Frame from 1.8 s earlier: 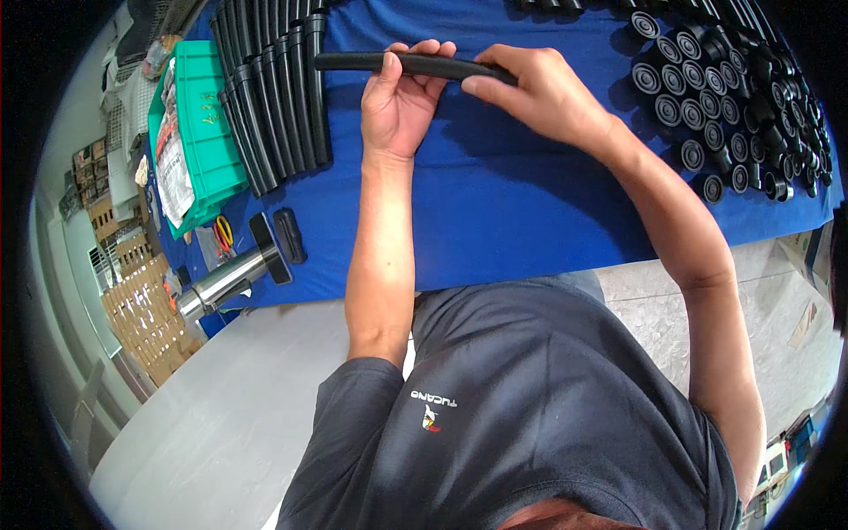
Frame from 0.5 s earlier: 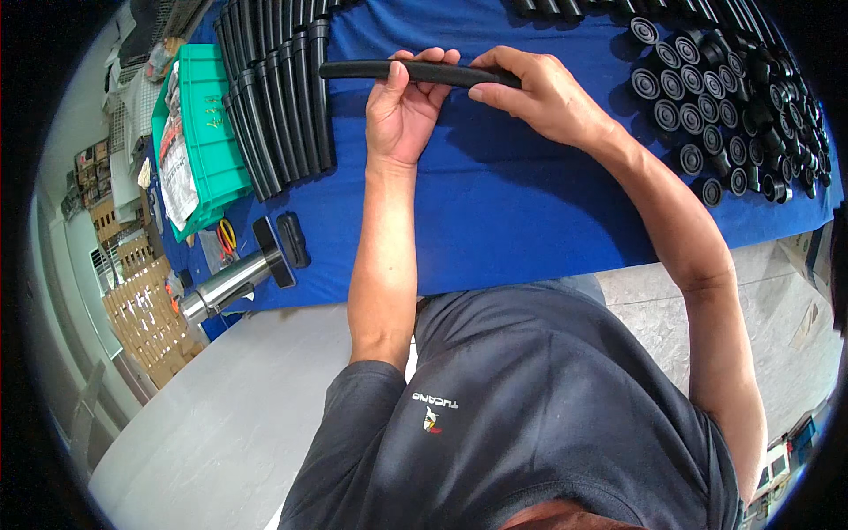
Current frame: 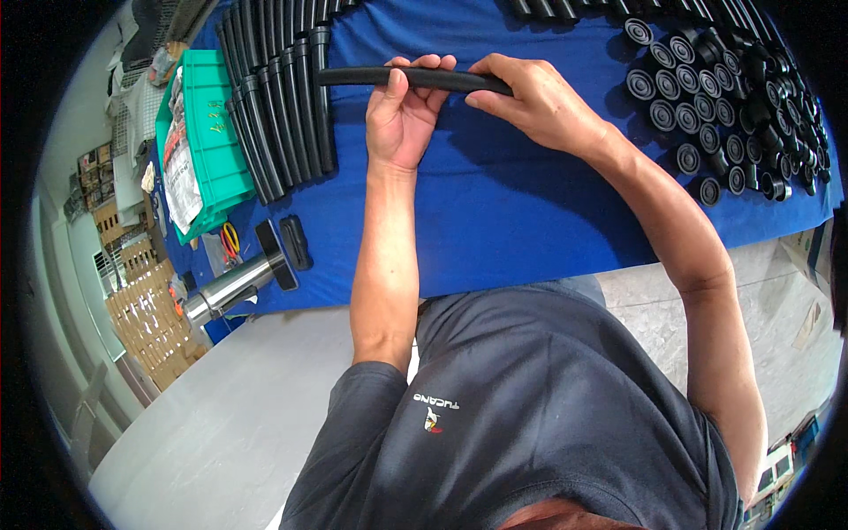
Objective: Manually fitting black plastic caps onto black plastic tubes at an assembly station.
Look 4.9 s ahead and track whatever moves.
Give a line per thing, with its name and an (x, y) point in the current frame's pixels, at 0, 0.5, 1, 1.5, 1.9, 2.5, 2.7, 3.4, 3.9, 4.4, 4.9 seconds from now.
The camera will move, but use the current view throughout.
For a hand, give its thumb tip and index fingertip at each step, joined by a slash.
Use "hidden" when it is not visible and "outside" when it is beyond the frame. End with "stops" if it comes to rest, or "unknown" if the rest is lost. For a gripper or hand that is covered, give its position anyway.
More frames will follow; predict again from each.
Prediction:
black tube with cap: (419, 77) (416, 77) (416, 77) (410, 76) (413, 77) (417, 73) (412, 104) (345, 83) (334, 82) (324, 89) (324, 89)
steel thermos lid cup: (199, 310) (199, 310) (199, 310) (199, 310) (199, 310) (199, 310) (199, 310) (199, 310) (199, 310) (199, 310) (204, 294)
left hand: (390, 73)/(408, 60) (400, 73)/(412, 59) (407, 73)/(414, 58) (411, 71)/(416, 57) (411, 73)/(417, 58) (386, 85)/(360, 74) (430, 123)/(427, 92) (358, 83)/(337, 85) (348, 75)/(319, 71) (291, 176)/(280, 189) (238, 262)/(228, 287)
right hand: (471, 97)/(478, 77) (486, 113)/(488, 105) (483, 100)/(485, 77) (486, 92)/(488, 67) (483, 95)/(485, 73) (480, 89)/(490, 99) (482, 104)/(485, 111) (463, 94)/(465, 62) (462, 99)/(463, 70) (479, 93)/(473, 72) (496, 88)/(493, 74)

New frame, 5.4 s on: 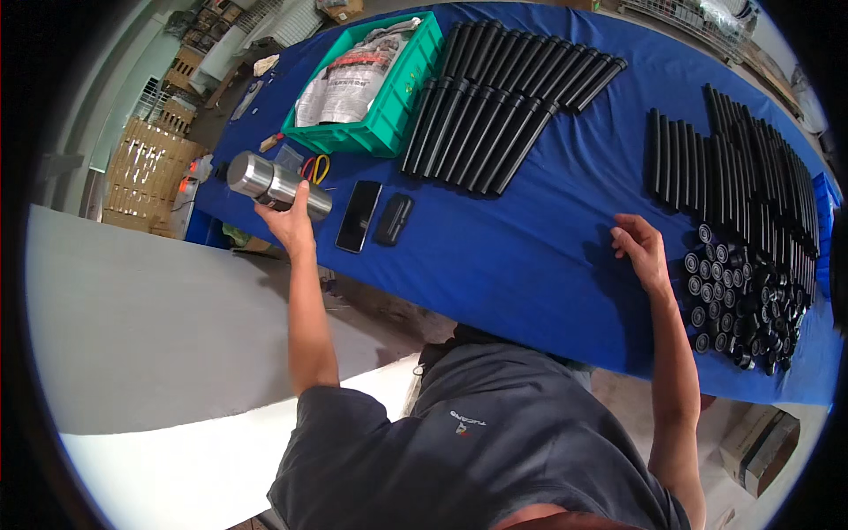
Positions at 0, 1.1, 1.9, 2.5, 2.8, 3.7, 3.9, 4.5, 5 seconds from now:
stainless steel thermos: (285, 189) (514, 247) (556, 266) (567, 217) (563, 216) (537, 208) (535, 208) (540, 215) (306, 171)
steel thermos lid cup: (249, 174) hidden hidden (675, 244) (653, 251) (633, 256) (632, 256) (638, 253) (548, 249)
left hand: (303, 182)/(269, 185) (550, 269)/(547, 218) (565, 295)/(572, 230) (560, 253)/(566, 178) (539, 236)/(576, 178) (515, 231)/(568, 183) (513, 232)/(565, 183) (523, 253)/(545, 181) (322, 170)/(287, 152)
right hand: (615, 230)/(613, 218) (563, 289)/(577, 228) (617, 271)/(595, 223) (631, 274)/(653, 220) (609, 274)/(634, 226) (589, 276)/(611, 230) (588, 278)/(609, 229) (589, 283)/(611, 225) (528, 283)/(535, 228)

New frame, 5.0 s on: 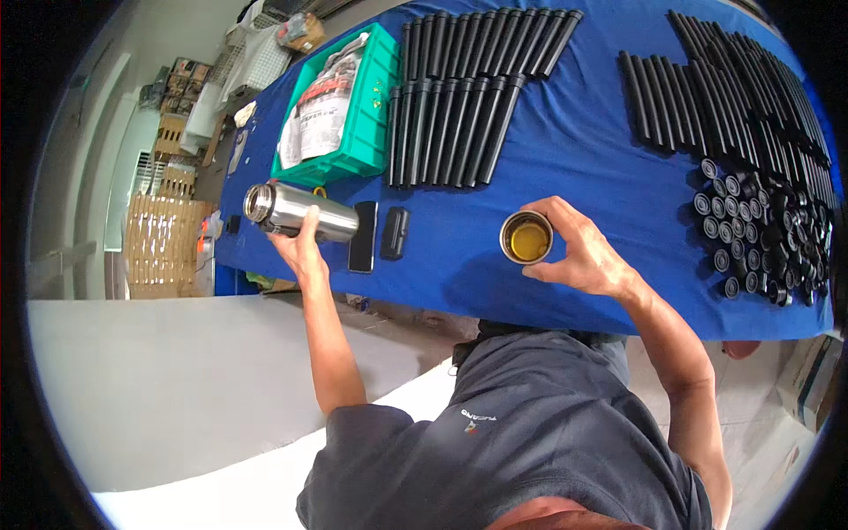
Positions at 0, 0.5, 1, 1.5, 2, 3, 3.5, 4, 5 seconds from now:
stainless steel thermos: (299, 213) (301, 227) (309, 228) stops
steel thermos lid cup: (527, 237) (457, 248) (414, 248) hidden hidden hidden hidden hidden hidden
bunch of black tubes: (668, 103) (668, 103) (668, 103) (668, 103) (668, 103) (661, 107) (657, 106) (649, 104) (650, 103)
left hand: (315, 208)/(280, 199) (308, 216)/(283, 223) (296, 241)/(271, 242) (568, 82)/(547, 107) (651, 66)/(646, 64) (678, 132)/(681, 114) (682, 128)/(679, 113) (667, 123)/(677, 108) (689, 133)/(693, 115)
right hand: (531, 269)/(525, 212) (468, 268)/(459, 224) (427, 270)/(418, 218) (566, 225)/(585, 228) (574, 212)/(586, 224) (578, 220)/(570, 194) (577, 220)/(570, 198) (575, 220)/(570, 202) (576, 221)/(572, 206)

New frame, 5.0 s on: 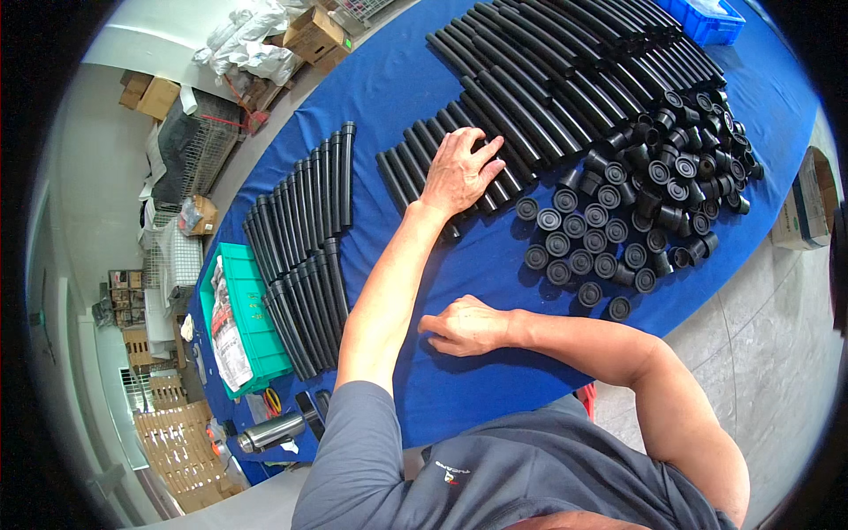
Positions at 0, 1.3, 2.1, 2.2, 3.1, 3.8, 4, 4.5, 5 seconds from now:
bunch of black tubes: (444, 175) (441, 176) (439, 177) (439, 177) (432, 181) (430, 181) stops
left hand: (503, 165)/(498, 140) (499, 164)/(491, 142) (495, 163)/(483, 150) (494, 163)/(482, 151) (479, 166)/(473, 157) (475, 166)/(471, 162) (475, 165)/(471, 162) (471, 169)/(466, 168) (470, 173)/(466, 170)

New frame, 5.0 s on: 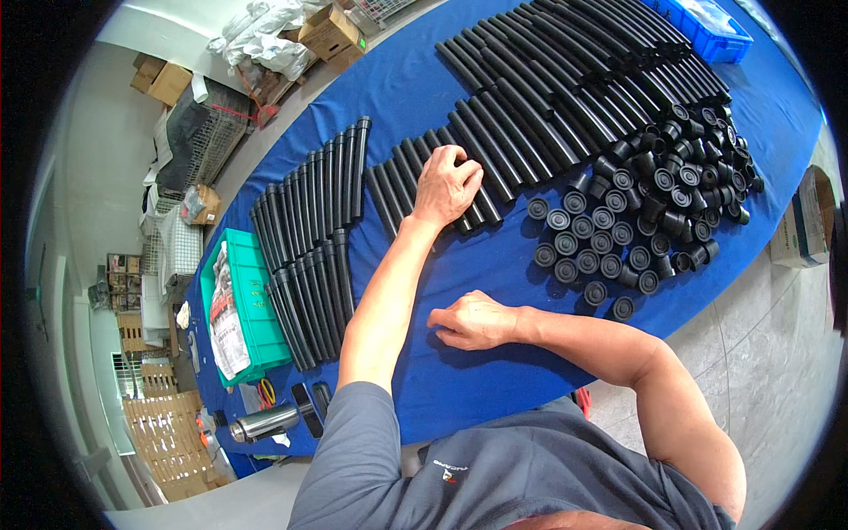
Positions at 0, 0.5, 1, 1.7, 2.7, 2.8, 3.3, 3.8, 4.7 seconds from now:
bunch of black tubes: (437, 184) (429, 191) (427, 190) (436, 185) (437, 196) (436, 199) (432, 213) (448, 270) (451, 274)
black plastic tube: hidden hidden hidden hidden hidden hidden (447, 186) (475, 248) (504, 266)
left hand: (481, 173)/(476, 170) (414, 198)/(401, 178) (411, 219)/(395, 207) (420, 195)/(394, 178) (408, 192)/(400, 173) (421, 187)/(400, 170) (437, 223)/(418, 203) (467, 287)/(439, 265) (473, 348)/(448, 310)
right hand: (444, 335)/(438, 324) (455, 281)/(440, 254) (454, 181)/(464, 163) (455, 166)/(472, 138) (452, 179)/(466, 152) (442, 178)/(468, 146) (451, 216)/(459, 185) (485, 282)/(481, 236) (502, 280)/(520, 266)

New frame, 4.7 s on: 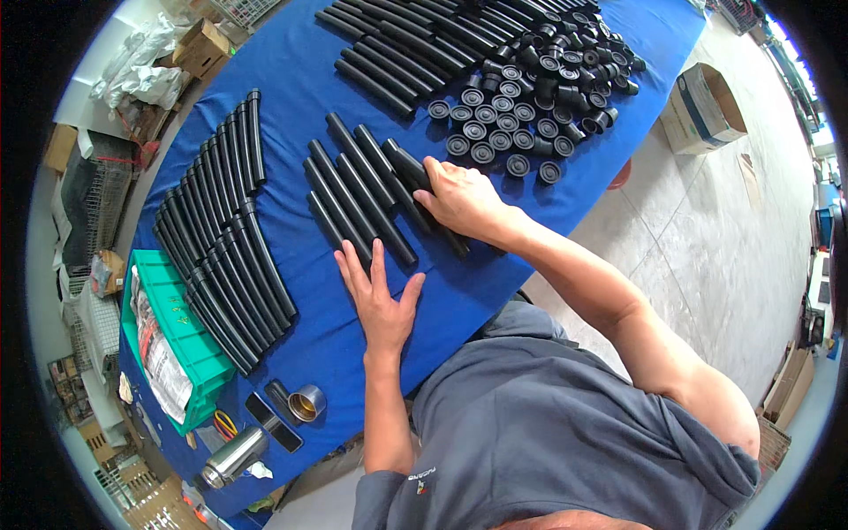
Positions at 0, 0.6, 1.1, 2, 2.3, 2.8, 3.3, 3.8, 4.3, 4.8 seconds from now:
black plastic tube: (421, 182) (449, 191) (470, 189) (367, 313) (363, 315) (365, 314) (363, 313) (363, 312) (361, 320) (361, 323)
black plastic cap: (550, 172) (550, 172) (550, 172) (550, 172) (549, 169) (549, 178) (465, 255) (445, 214) (429, 244) (409, 241)
left hand: (416, 275)/(377, 240) (408, 268)/(353, 236) (371, 277)/(336, 262) (381, 313)/(377, 289) (378, 315)/(377, 289) (381, 314)/(379, 289) (378, 312)/(378, 286) (378, 309)/(379, 285) (372, 327)/(380, 302) (374, 331)/(382, 306)
right hand: (423, 195)/(437, 178) (486, 240)/(489, 198) (501, 240)/(509, 225) (548, 191)/(552, 155) (550, 182)/(559, 145) (550, 186)/(562, 160) (476, 270)/(472, 238) (449, 231)/(450, 196) (439, 261)/(431, 227) (419, 257)/(414, 226)

